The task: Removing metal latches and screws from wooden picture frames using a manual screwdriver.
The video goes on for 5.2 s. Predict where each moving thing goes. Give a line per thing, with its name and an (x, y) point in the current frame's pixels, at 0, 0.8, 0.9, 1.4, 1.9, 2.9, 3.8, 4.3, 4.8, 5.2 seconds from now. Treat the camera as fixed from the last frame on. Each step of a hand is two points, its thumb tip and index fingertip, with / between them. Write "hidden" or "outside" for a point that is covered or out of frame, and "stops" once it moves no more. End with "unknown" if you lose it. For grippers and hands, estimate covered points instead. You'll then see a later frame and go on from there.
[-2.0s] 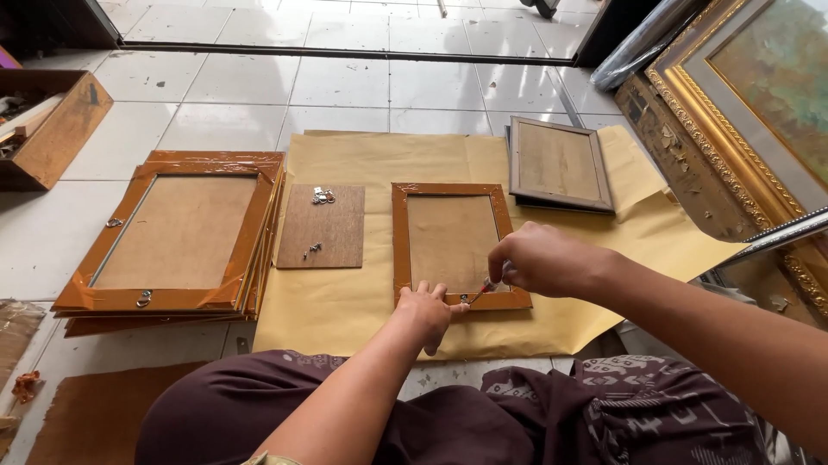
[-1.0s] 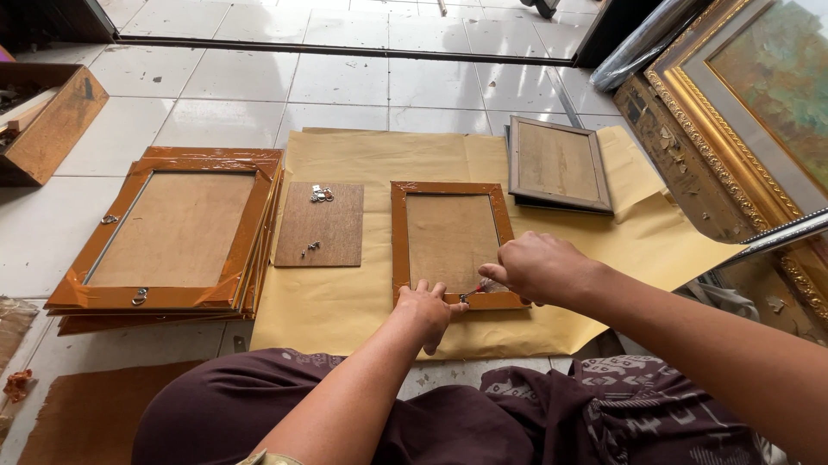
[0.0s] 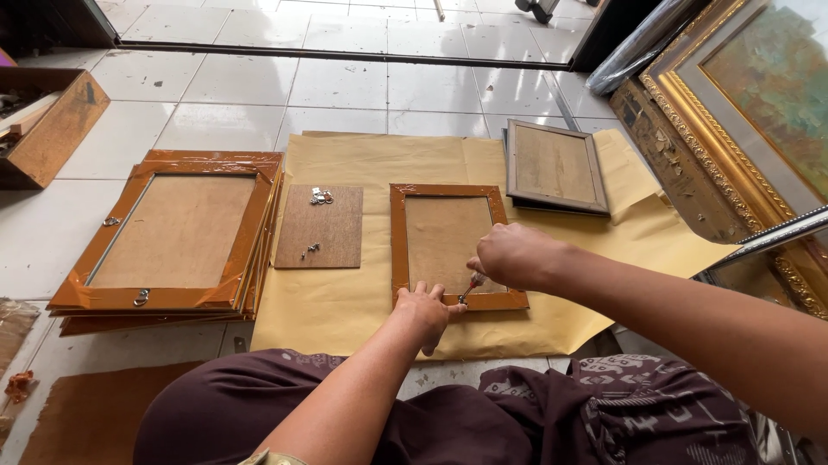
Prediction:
right hand: (469, 265)/(493, 268) (503, 273)/(486, 273) (506, 273)/(492, 275) (501, 286)/(496, 282) (492, 288)/(501, 287) (470, 282)/(487, 274) (486, 281)/(485, 297) (469, 271)/(494, 273) (443, 265)/(443, 208) (472, 276)/(466, 290)

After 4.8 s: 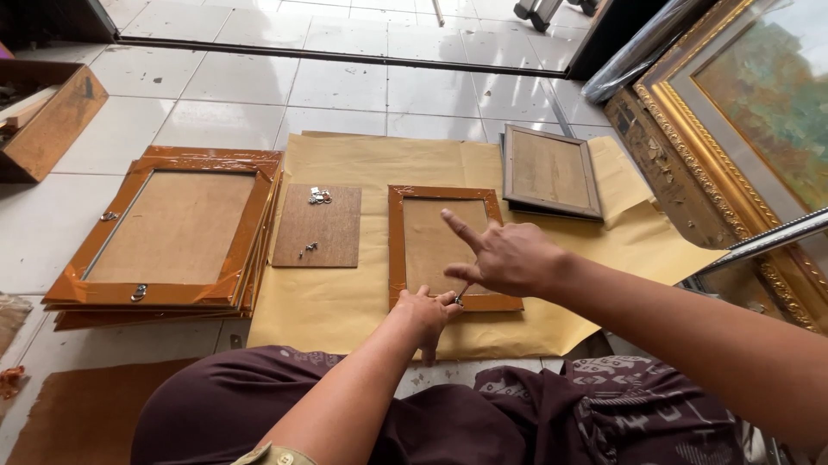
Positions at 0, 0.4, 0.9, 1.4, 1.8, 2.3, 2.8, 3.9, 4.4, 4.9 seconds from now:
red and clear handled screwdriver: (466, 287) (466, 284) (475, 278) (479, 285) (466, 294) (543, 242) (539, 279) stops
left hand: (424, 361)/(457, 310) (422, 363)/(456, 311) (429, 375)/(459, 314) (432, 375)/(460, 313) (432, 374)/(462, 309) (435, 360)/(458, 309) (438, 356)/(457, 310) (433, 368)/(459, 313) (435, 363)/(458, 312) (442, 317)/(449, 310)
right hand: (444, 267)/(444, 212) (472, 279)/(465, 292) (481, 278)/(463, 253) (486, 274)/(493, 259) (460, 309)/(480, 286) (540, 259)/(548, 254) (531, 295)/(550, 274) (463, 296)/(464, 298) (464, 295)/(464, 299) (483, 285)/(481, 293)

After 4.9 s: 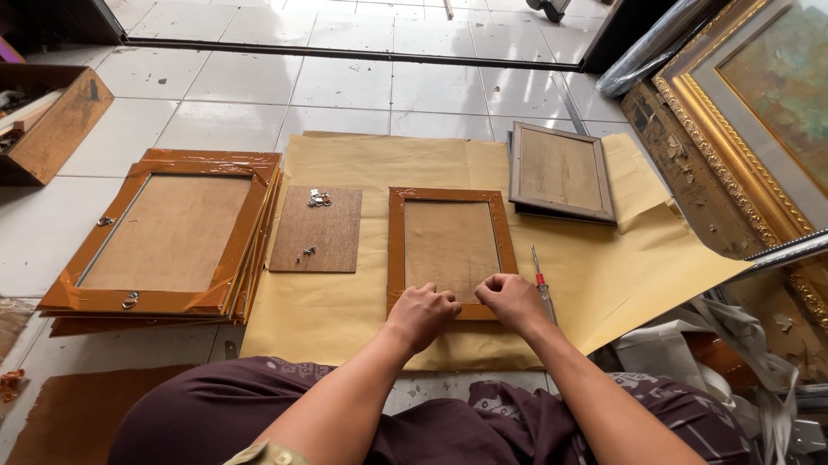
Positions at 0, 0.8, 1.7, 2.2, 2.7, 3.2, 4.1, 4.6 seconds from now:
orange-brown wooden picture frame: (452, 251) (456, 245) (453, 241) (448, 249) (448, 249) (449, 253) (443, 236) (438, 251)
small metal ring latch: hidden hidden hidden (455, 290) (450, 286) (465, 273) (327, 199) hidden
left hand: (439, 323)/(447, 317) (439, 306)/(441, 300) (434, 299)/(434, 296) (443, 293)/(448, 285) (450, 290)/(452, 283) (461, 321)/(450, 275) (428, 303)/(422, 271) (442, 317)/(436, 277)
right hand: (481, 292)/(480, 300) (354, 252)/(360, 250) (331, 238)/(343, 243) (460, 284)/(457, 285) (457, 286)/(454, 286) (469, 269)/(468, 278) (332, 199)/(337, 198) (493, 281)/(495, 267)

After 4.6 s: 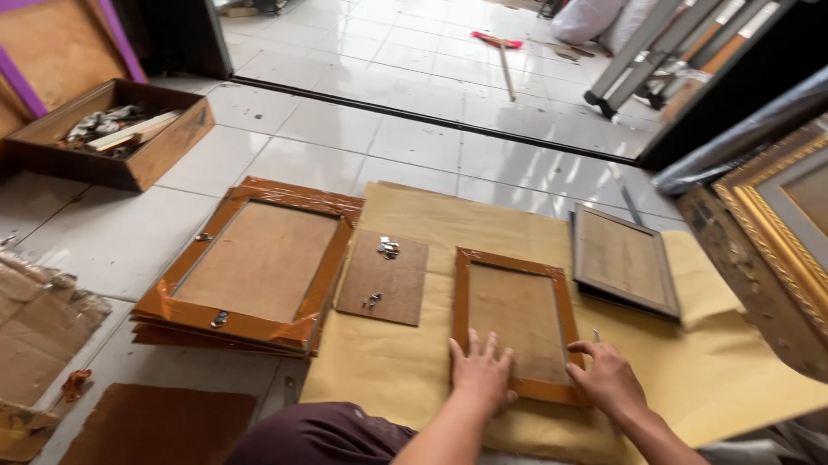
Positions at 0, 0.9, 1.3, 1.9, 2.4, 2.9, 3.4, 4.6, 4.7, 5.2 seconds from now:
red and clear handled screwdriver: (596, 337) (596, 337) (596, 337) (596, 337) (596, 337) (583, 387) (585, 397) (602, 379) stops
orange-brown wooden picture frame: (514, 323) (521, 312) (525, 284) (506, 213) stops
orange-brown wooden picture frame with two latches: (256, 261) (256, 261) (256, 261) (256, 261) (256, 261) (256, 261) (256, 261) (256, 261) (263, 255) (304, 234)
left hand: (518, 397)/(510, 350) (472, 316)/(466, 325) (451, 285)/(466, 294) (510, 379)/(497, 323) (516, 377)/(499, 319) (552, 383)/(537, 347) (473, 413)/(469, 376) (231, 359)/(243, 338) (202, 360)/(235, 347) (209, 308)/(215, 336)
right hand: (569, 365)/(569, 350) (600, 343)/(591, 349) (596, 334)/(584, 331) (552, 246)/(544, 249) (563, 247)/(547, 263) (581, 396)/(583, 385) (563, 413)/(575, 395) (335, 277)/(343, 277) (328, 274)/(339, 273) (368, 245)/(372, 239)

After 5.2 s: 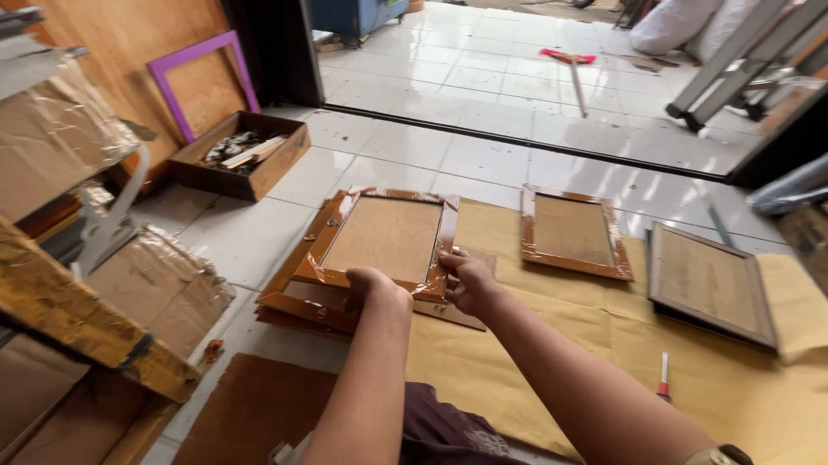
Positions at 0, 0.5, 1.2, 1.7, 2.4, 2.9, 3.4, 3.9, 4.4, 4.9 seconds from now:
red and clear handled screwdriver: (664, 384) (664, 384) (664, 384) (664, 384) (703, 380) (694, 388) (648, 400) (643, 409) stops
orange-brown wooden picture frame with two latches: (384, 240) (567, 306) (567, 347) (572, 353) (577, 355) (583, 352) (578, 349) stops
left hand: (309, 297)/(310, 322) (502, 277)/(477, 279) (528, 332)/(494, 331) (530, 346)/(502, 339) (555, 419)/(563, 407) (560, 415)/(573, 401) (560, 413)/(568, 411) (560, 417)/(571, 413) (558, 410)/(572, 411) (547, 406)/(567, 408)
right hand: (440, 253)/(443, 247) (648, 338)/(646, 327) (634, 381)/(627, 372) (664, 396)/(659, 386) (708, 382)/(725, 376) (727, 365)/(724, 357) (640, 382)/(641, 368) (637, 391)/(642, 381) (636, 389)/(643, 385) (639, 387)/(633, 378)

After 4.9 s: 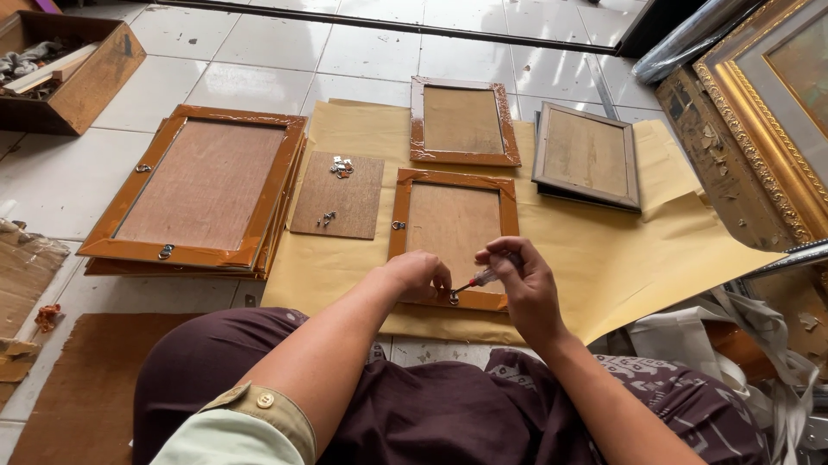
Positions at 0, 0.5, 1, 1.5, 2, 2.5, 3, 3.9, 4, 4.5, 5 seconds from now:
red and clear handled screwdriver: (484, 276) (479, 272) (470, 278) (475, 280) (464, 279) (466, 278) (458, 280) (461, 284) (460, 291) (473, 283) (469, 286)
left hand: (432, 293)/(451, 291) (433, 296)/(447, 295) (420, 310)/(446, 304) (407, 316)/(444, 295) (408, 318)/(438, 296) (408, 319)/(435, 295) (411, 319)/(438, 295) stops
right hand: (490, 255)/(485, 248) (495, 238)/(481, 244) (479, 267)/(500, 276) (471, 262)/(489, 259) (466, 282)/(470, 279) (461, 267)/(493, 274) (454, 278)/(454, 264) (470, 281)/(461, 275) (467, 281)/(471, 280) (477, 283)/(478, 273) (474, 275)/(502, 285)

